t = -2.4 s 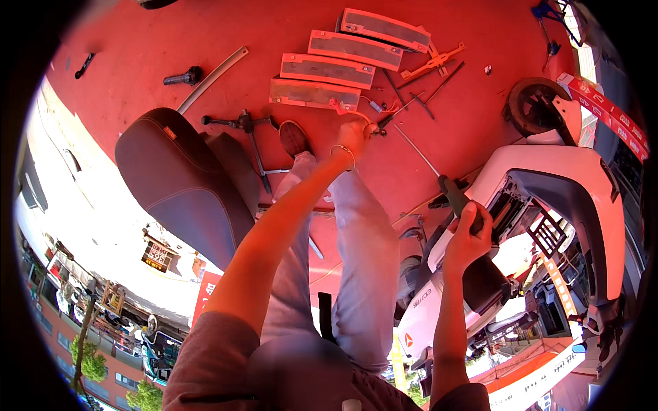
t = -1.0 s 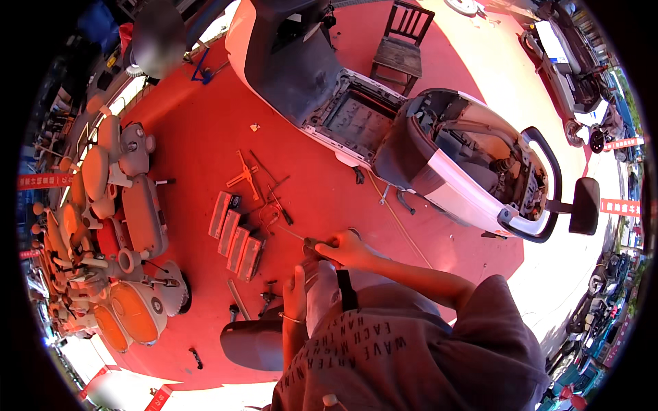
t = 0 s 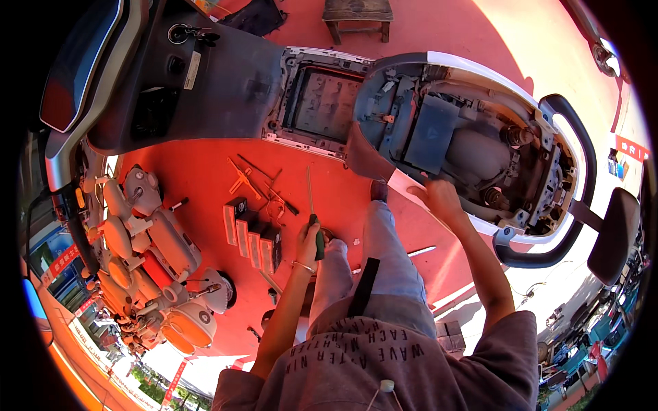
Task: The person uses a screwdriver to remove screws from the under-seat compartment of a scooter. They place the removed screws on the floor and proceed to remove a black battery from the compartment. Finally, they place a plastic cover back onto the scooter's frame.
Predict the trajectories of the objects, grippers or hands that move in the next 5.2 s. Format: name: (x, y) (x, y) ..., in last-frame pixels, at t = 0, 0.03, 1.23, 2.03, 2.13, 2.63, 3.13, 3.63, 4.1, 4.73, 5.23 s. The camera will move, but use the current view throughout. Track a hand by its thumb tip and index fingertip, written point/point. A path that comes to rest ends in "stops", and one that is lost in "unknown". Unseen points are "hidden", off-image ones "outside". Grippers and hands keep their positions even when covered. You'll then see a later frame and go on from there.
green-handled screwdriver: (314, 219) (313, 218) hidden hidden hidden (297, 118) stops
black-handled screwdriver: (284, 201) (284, 201) (284, 201) (284, 201) (297, 199) (340, 202) (447, 154) (402, 120) (378, 100) (393, 101) (376, 102)
left hand: (316, 222)/(318, 225) (316, 222)/(318, 225) (316, 131)/(310, 131) (305, 207)/(301, 211) (311, 205)/(313, 206) (370, 241)/(364, 225) (348, 118)/(339, 114) (355, 117)/(348, 107) (359, 122)/(352, 110) stops
right hand: (413, 190)/(427, 187) (412, 189)/(427, 187) (463, 185)/(479, 185) (494, 179)/(510, 176) (486, 188)/(502, 184) (377, 216)/(389, 194) (444, 173)/(451, 180) (401, 129)/(401, 136) (380, 112)/(378, 115) (397, 106)/(396, 113) (382, 117)/(389, 117)

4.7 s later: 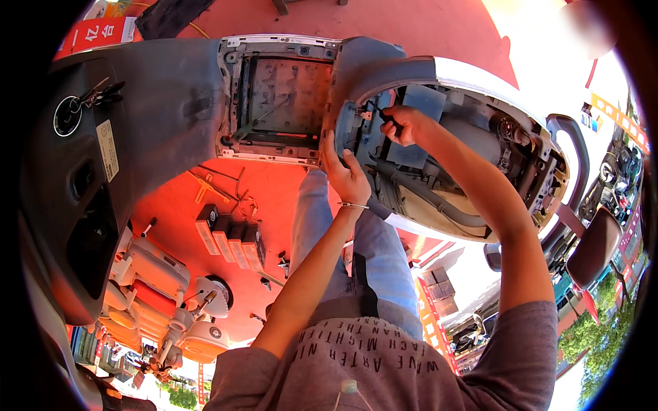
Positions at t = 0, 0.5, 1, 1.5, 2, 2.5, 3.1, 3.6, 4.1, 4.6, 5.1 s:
black-handled screwdriver: (383, 116) (359, 116) hidden hidden hidden (402, 149) (414, 157) (420, 147) (420, 148) (405, 144) (388, 140)
right hand: (381, 108)/(381, 118) (362, 122)/(371, 120) (373, 118)/(379, 113) (364, 116)/(368, 115) (379, 125)/(377, 121) (415, 156)/(425, 159) (415, 177)/(415, 170) (418, 165)/(415, 163) (417, 167)/(414, 164) (395, 168)/(396, 157) (370, 134)/(374, 135)

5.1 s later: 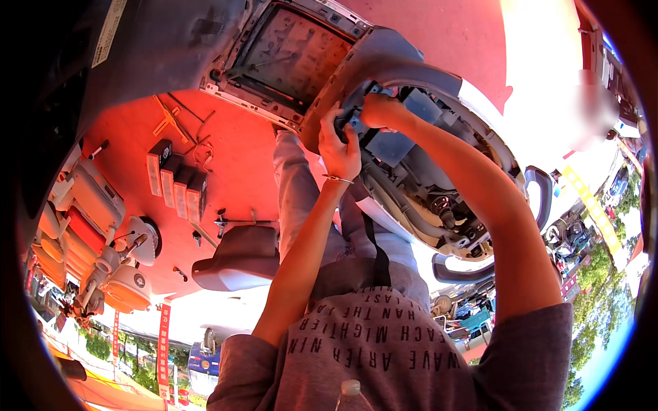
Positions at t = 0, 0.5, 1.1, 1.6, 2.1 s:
right hand: (370, 118)/(372, 120) (381, 123)/(382, 116) (376, 125)/(381, 116) (365, 111)/(369, 103) (386, 127)/(387, 120)

